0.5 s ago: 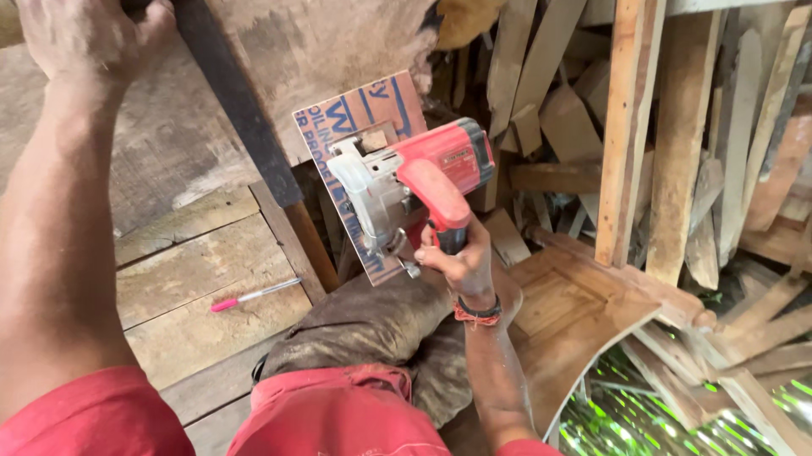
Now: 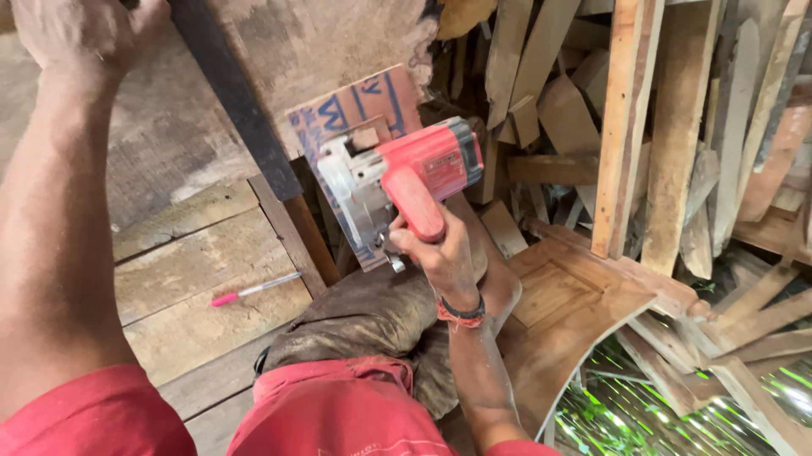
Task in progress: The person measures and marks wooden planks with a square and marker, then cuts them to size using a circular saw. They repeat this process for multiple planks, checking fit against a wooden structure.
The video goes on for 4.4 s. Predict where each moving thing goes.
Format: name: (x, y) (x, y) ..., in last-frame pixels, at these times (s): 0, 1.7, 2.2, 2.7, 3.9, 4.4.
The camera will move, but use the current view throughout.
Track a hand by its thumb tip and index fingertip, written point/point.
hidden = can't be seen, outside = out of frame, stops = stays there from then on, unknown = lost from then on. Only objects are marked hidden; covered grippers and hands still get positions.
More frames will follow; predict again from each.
red circular saw with plywood base: (396, 175) (368, 176) (395, 174) (372, 180) (357, 146) (333, 95)
right hand: (397, 235)/(399, 220) (365, 229)/(373, 214) (411, 221)/(418, 219) (373, 237)/(384, 225) (339, 204)/(358, 197) (324, 153)/(340, 148)

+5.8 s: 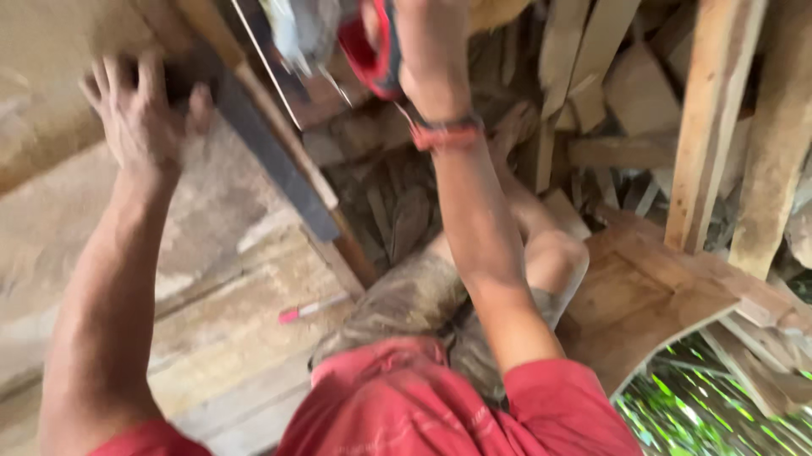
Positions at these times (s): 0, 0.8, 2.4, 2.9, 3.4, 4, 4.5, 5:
red circular saw with plywood base: (324, 44) (406, 175) hidden outside outside outside outside hidden
brown plank offcut with rough dark edge: (370, 71) (370, 71) (370, 71) (370, 71) (315, 62) (338, 110) (362, 30) (580, 28)
irregular yellowish wood slab: (495, 13) (495, 13) (495, 13) (495, 13) (495, 13) (570, 3) (338, 7) (796, 99)
left hand: (194, 101)/(158, 65) (186, 84)/(154, 54) (153, 172)/(122, 160) (183, 137)/(139, 123) (196, 113)/(151, 83) (189, 102)/(144, 70) (214, 68)/(161, 29) (214, 71)/(162, 22)
right hand: outside (429, 218)/(432, 209) outside outside (326, 13)/outside (363, 88)/(345, 73) (428, 45)/outside (574, 134)/(605, 108)

